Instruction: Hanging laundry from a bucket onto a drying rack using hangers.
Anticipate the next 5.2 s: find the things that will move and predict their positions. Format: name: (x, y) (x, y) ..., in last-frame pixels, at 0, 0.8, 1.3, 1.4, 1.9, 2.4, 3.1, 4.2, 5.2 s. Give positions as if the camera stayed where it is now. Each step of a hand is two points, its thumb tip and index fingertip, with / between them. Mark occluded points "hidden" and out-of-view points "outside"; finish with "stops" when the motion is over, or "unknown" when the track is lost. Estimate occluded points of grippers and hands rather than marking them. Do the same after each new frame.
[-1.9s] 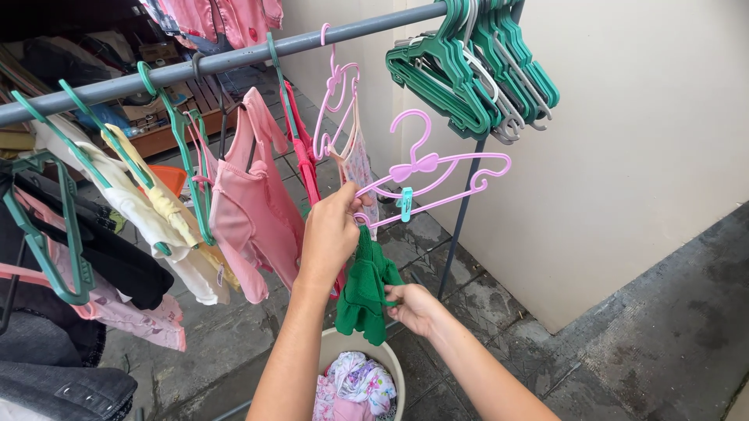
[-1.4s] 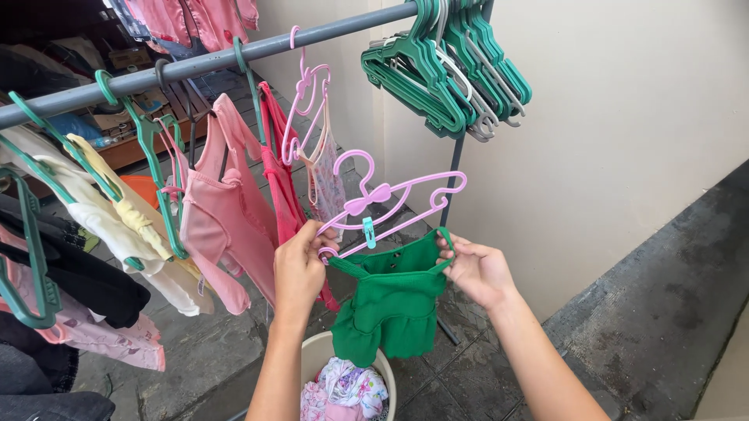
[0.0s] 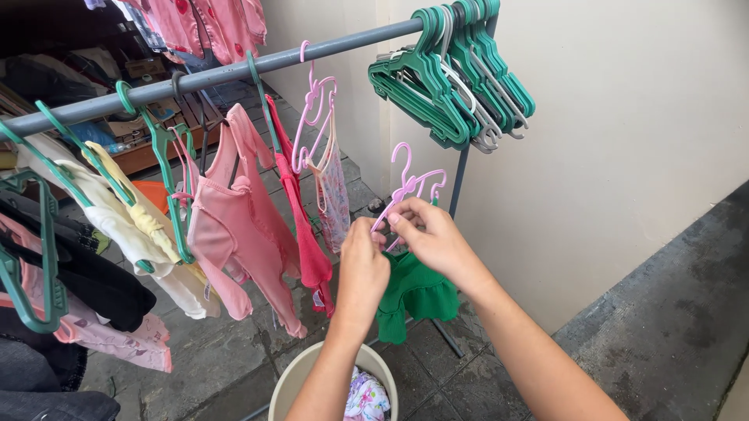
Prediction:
green ruffled top: (415, 292) (376, 229) (355, 181) (353, 181) (349, 215) (363, 202) stops
pink hanger with teal clip: (408, 193) (363, 131) (328, 77) (328, 83) (326, 99) (364, 120) stops
pink bow hanger: (312, 115) (306, 89) (296, 82) (289, 81) (275, 89) (329, 129) stops
floral tank top with peach trim: (332, 199) (329, 204) (325, 211) (324, 212) (340, 216) (359, 220) stops
light pink camisole: outside outside outside outside outside outside outside (341, 412) (319, 349)
left hand: (372, 238)/(378, 230) (319, 139)/(312, 116) (320, 130)/(307, 109) (320, 129)/(307, 110) (317, 126)/(292, 103) (290, 289)/(287, 283) outside outside (287, 348)/(290, 354)
right hand: (389, 222)/(384, 217) (364, 134)/(362, 140) (328, 75)/(326, 81) (332, 85)/(328, 85) (336, 106)/(337, 102) (357, 230)/(362, 227) (359, 393)/(349, 371) (347, 387)/(332, 386) (370, 315)/(369, 332)

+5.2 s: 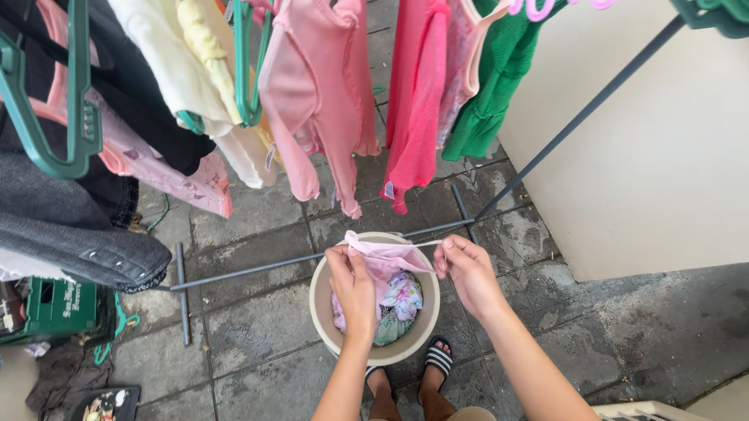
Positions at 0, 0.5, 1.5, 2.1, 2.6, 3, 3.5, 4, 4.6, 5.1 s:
light pink camisole: (384, 260) (473, 270) (608, 302) (643, 279) (611, 255) (627, 247) (567, 247) (614, 235) (642, 271) (672, 240)
white bow hanger: outside outside outside outside outside outside outside outside (704, 152) (687, 128)
left hand: (352, 249)/(351, 255) (438, 266)/(459, 254) (534, 254)/(548, 251) (604, 224)/(616, 187) (638, 170)/(663, 132) (625, 174)/(637, 136) (591, 166)/(608, 127) (606, 152)/(633, 111) (669, 162)/(673, 137) (647, 118)/(661, 145)
right hand: (448, 241)/(441, 257) (538, 248)/(517, 234) (726, 281)/(717, 243) (740, 246)/(716, 246) outside outside outside outside outside outside

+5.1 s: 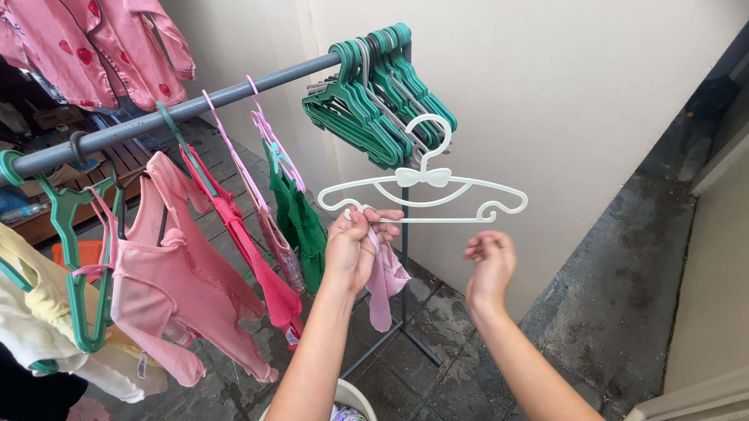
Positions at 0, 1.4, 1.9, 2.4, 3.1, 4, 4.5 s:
light pink camisole: (384, 278) (371, 294) (370, 306) (365, 270) (335, 233) (334, 206) (325, 222)
white bow hanger: (423, 193) (372, 221) (362, 236) (356, 210) (304, 127) (286, 113) (280, 164)
left hand: (361, 207)/(375, 219) (324, 243)/(334, 247) (344, 268)/(360, 271) (335, 287)/(350, 270) (295, 212)/(301, 194) (278, 228)/(285, 220) (265, 381)/(273, 378)
right hand: (488, 236)/(480, 234) (423, 234)/(434, 223) (361, 225)/(360, 237) (354, 209)/(353, 219) (299, 123)/(304, 126) (313, 122)/(316, 114) (319, 314)/(318, 308)

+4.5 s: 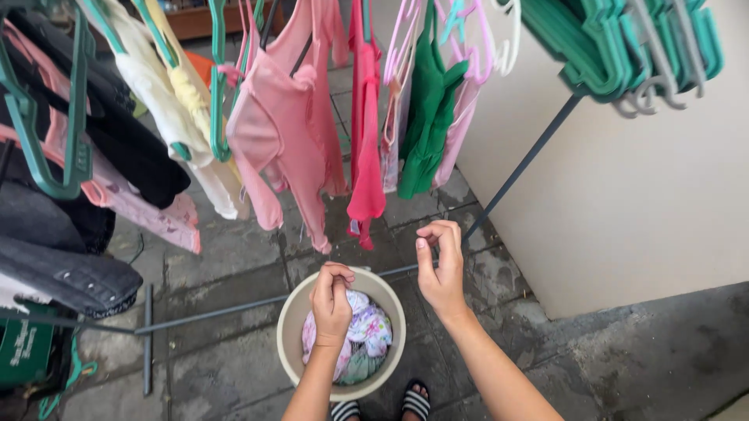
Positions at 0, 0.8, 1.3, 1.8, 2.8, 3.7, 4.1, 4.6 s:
black and white leopard-print garment: hidden hidden (330, 338) (330, 338) (339, 353) (345, 321) (378, 299) (435, 301)
pink and white floral garment: (310, 337) (310, 337) (326, 306) (352, 308) (360, 326) stops
left hand: (339, 274)/(347, 275) (310, 358)/(304, 345) (326, 365)/(315, 354) (341, 374)/(328, 343) (339, 373)/(331, 373) (342, 311)/(336, 302) (358, 290)/(349, 278) (399, 312)/(411, 297)
right hand: (421, 239)/(423, 233) (331, 376)/(349, 352) (350, 287)/(337, 281) (373, 309)/(372, 300) (357, 348)/(359, 343) (387, 294)/(383, 291) (424, 279)/(412, 276) (474, 269)/(474, 266)

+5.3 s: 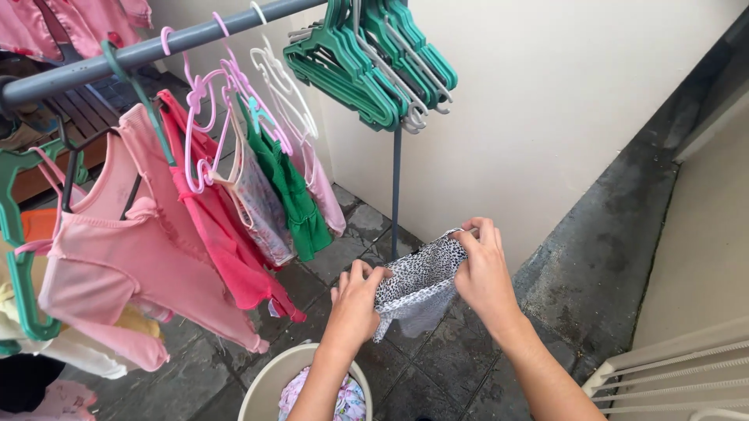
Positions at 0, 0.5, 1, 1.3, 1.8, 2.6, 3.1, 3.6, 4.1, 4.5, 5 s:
black and white leopard-print garment: (419, 287) (415, 259) (381, 232) (391, 217) (373, 215) (382, 237) (382, 220) (414, 254) (406, 283) (406, 229) (439, 231)
black hanger: hidden hidden hidden (384, 51) (384, 47) (419, 87) (484, 222) (474, 221) (490, 250) (490, 246) (492, 244)
left hand: (364, 311)/(386, 276) (374, 241)/(372, 205) (360, 222)/(370, 177) (353, 218)/(363, 167) (353, 215)/(363, 165) (357, 216)/(367, 171) (364, 214)/(375, 172) (378, 224)/(406, 178) (428, 236)/(441, 221) (395, 207)/(375, 206) (421, 141)/(414, 132)
right hand: (473, 261)/(454, 235) (461, 246)/(437, 229) (401, 107)/(398, 88) (386, 127)/(390, 93) (401, 88)/(393, 73) (456, 129)/(453, 128) (548, 255)/(540, 246) (542, 247)/(527, 245) (493, 238)/(484, 241) (503, 239)/(496, 236) (522, 248)/(512, 248)

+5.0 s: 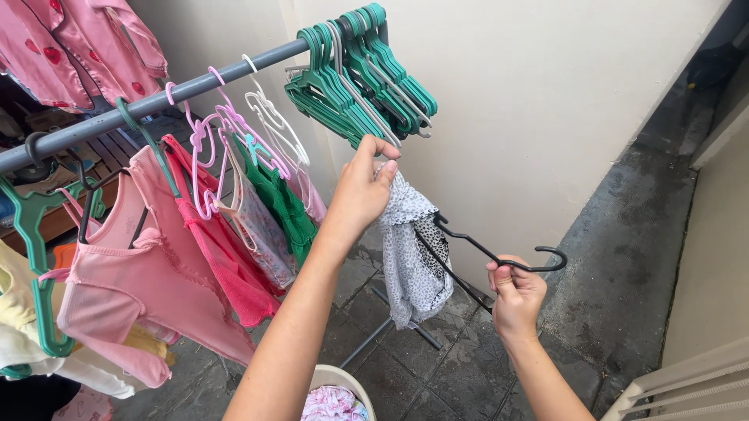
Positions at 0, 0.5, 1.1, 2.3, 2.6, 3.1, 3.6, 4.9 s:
black and white leopard-print garment: (413, 248) (403, 246) (409, 252) (408, 291) (416, 291) (408, 278) (390, 273) (404, 295)
black hanger: (470, 260) (461, 262) (458, 258) (467, 243) (450, 251) (420, 223) (398, 242) (368, 263)
left hand: (395, 166)/(390, 158) (399, 176)/(403, 158) (406, 181)/(412, 159) (392, 241)/(400, 233) (417, 231)/(412, 227) (405, 218)/(396, 216) (373, 248)/(368, 241) (345, 276)/(352, 255)
right hand: (503, 264)/(494, 264) (490, 269)/(480, 272) (485, 258)/(477, 266) (476, 227)/(471, 238) (455, 240)/(452, 248) (460, 230)/(472, 217) (415, 260)/(425, 250) (465, 257)/(444, 230)

